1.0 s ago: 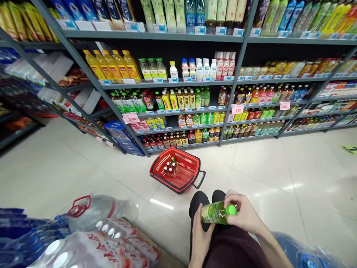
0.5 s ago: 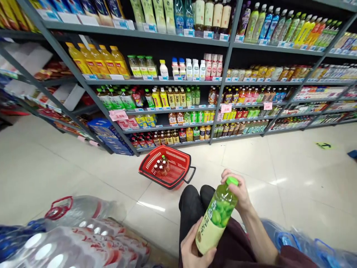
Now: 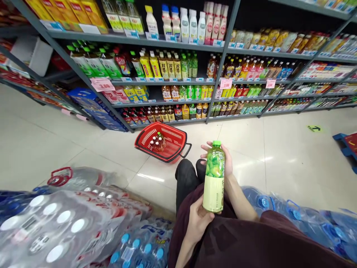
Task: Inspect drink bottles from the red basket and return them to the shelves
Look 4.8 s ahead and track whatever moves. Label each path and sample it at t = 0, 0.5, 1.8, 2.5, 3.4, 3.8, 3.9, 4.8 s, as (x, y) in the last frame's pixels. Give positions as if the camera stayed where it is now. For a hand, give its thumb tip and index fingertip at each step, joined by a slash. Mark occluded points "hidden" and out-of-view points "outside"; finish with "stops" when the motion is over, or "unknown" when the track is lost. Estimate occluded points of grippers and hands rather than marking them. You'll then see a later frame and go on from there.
green tea bottle with green cap: (214, 179) (210, 177) (208, 144) (202, 131) (211, 137) (211, 149) (210, 151) (205, 168)
red shopping basket: (161, 142) (161, 142) (162, 137) (158, 142) (151, 167) (149, 177) stops
left hand: (211, 218)/(214, 195) (213, 204)/(202, 183) (170, 155)/(167, 149) (165, 162)/(165, 159) (163, 190)/(164, 188) (188, 176)/(186, 168) (202, 182)/(195, 166) (205, 194)/(200, 186)
right hand: (218, 145)/(208, 144) (217, 146)/(210, 145) (213, 128)/(209, 129) (208, 121)/(205, 122) (220, 120)/(214, 120) (219, 123)/(210, 122) (217, 125)/(208, 124) (213, 140)/(204, 137)

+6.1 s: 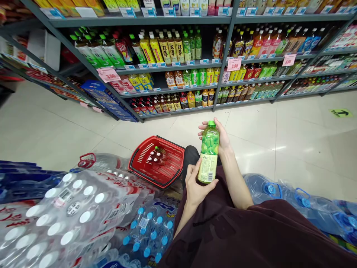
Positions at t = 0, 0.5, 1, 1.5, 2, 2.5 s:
left hand: (217, 178)/(202, 158) (218, 180)/(201, 161) (215, 178)/(200, 160) (214, 177)/(203, 162) (204, 175)/(196, 161) (194, 170)/(204, 170)

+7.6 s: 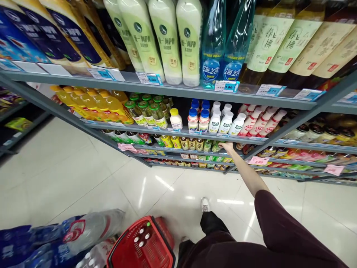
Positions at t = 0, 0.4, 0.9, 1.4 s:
right hand: (221, 138)/(221, 141) (217, 134)/(217, 135) (216, 135)/(217, 137) (213, 203)/(216, 205)

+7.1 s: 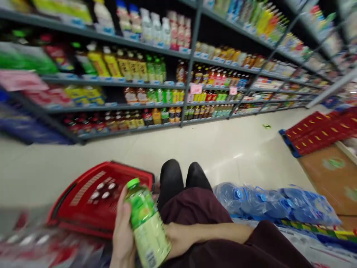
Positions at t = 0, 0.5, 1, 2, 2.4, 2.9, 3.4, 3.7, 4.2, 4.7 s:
green tea bottle with green cap: (147, 226) (137, 238) (135, 238) (131, 226) (126, 228) (122, 241) (121, 242) (121, 242) (119, 243) (131, 224)
left hand: (127, 201)/(125, 189) (105, 221)/(112, 194) (102, 223)/(114, 195) (118, 216)/(123, 197) (112, 219)/(122, 207) (89, 227)/(127, 213) (83, 232)/(130, 205) (95, 220)/(127, 201) (76, 236)/(124, 206) (109, 217)/(118, 202)
right hand: outside/(146, 265) outside/(137, 266) outside/(140, 257) (150, 248)/(149, 227) (152, 243)/(146, 240) outside outside outside outside outside/(145, 216)

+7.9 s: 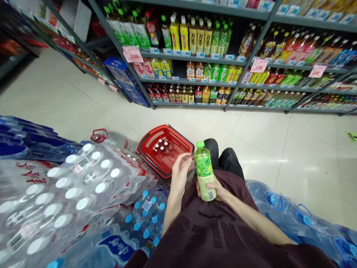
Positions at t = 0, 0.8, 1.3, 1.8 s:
green tea bottle with green cap: (205, 173) (223, 164) (232, 166) (229, 164)
left hand: (192, 158)/(191, 155) (224, 162)/(220, 159) (235, 166)/(235, 157) (229, 178)/(224, 162)
right hand: (206, 186)/(198, 180) (222, 167)/(225, 156) (224, 173)/(226, 155) (234, 158)/(231, 155)

